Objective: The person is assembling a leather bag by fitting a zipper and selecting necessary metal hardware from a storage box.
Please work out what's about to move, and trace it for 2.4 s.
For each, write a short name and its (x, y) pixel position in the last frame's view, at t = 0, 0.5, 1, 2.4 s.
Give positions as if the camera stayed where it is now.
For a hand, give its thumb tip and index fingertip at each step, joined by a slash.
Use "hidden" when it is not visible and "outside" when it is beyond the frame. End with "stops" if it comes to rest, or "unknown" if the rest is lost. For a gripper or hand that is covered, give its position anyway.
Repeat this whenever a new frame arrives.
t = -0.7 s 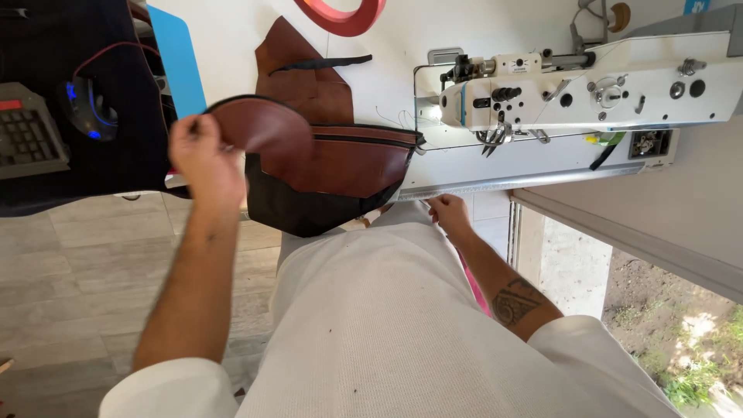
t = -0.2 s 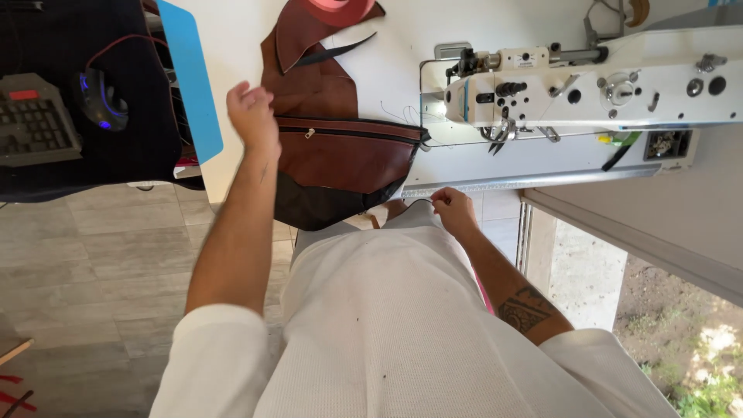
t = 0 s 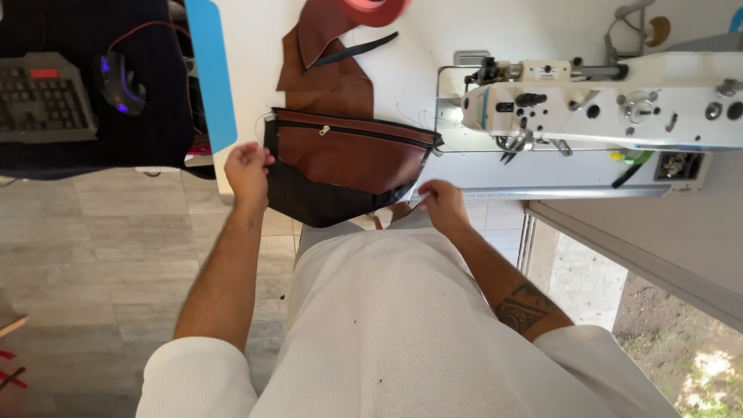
brown and black leather bag panel with zipper: (346, 160) (338, 162) (344, 161) (245, 159)
left hand: (262, 151)/(257, 145) (281, 158)/(276, 149) (285, 117)/(284, 106) (76, 162)/(66, 158)
right hand: (429, 195)/(420, 191) (415, 114)/(412, 101) (426, 194)/(423, 185) (400, 97)/(385, 74)

